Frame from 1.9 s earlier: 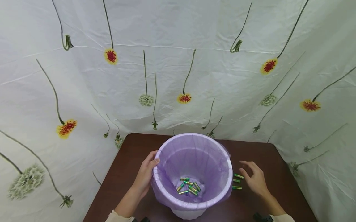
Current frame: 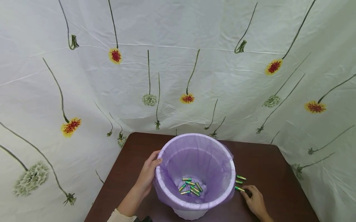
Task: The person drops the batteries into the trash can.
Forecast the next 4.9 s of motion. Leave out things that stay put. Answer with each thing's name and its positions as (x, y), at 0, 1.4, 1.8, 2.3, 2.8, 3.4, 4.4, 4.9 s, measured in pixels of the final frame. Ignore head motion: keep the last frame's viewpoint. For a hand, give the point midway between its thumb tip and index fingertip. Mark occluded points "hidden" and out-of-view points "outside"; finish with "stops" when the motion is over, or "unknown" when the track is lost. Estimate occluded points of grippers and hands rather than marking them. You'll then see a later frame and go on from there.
green and gold battery: (240, 189) (251, 169) (247, 161) (242, 151) (233, 142) (214, 136) hidden hidden
right hand: (234, 190) (244, 170) (241, 162) (237, 153) (228, 143) (209, 137) (206, 135) (216, 136)

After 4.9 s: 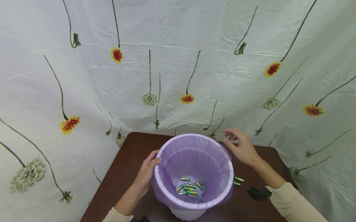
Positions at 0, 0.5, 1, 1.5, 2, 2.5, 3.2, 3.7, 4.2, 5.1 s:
green and gold battery: (239, 179) (239, 179) (239, 179) (239, 179) (239, 179) (239, 179) (239, 178) (240, 181) (243, 177) (244, 161)
right hand: (215, 136) (225, 139) (231, 144) (233, 155) (231, 171) (228, 181) (227, 182) (232, 180) (234, 176) (236, 161)

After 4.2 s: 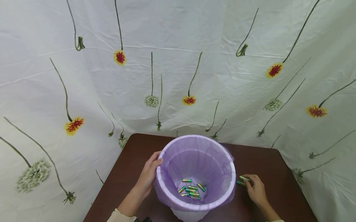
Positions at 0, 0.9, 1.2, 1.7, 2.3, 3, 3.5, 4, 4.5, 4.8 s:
green and gold battery: (245, 179) (246, 163) (245, 156) (240, 144) (226, 138) (207, 135) (186, 182) stops
right hand: (236, 177) (238, 163) (237, 156) (231, 144) (215, 139) (198, 134) (200, 132) (208, 133) (218, 136) (223, 139)

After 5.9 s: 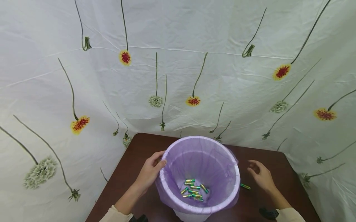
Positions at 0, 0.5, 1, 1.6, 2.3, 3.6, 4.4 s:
green and gold battery: (245, 186) (245, 186) (245, 185) (245, 184) (249, 176) (251, 159) (239, 143)
right hand: (241, 165) (240, 177) (237, 183) (238, 183) (242, 176) (242, 156) (230, 142)

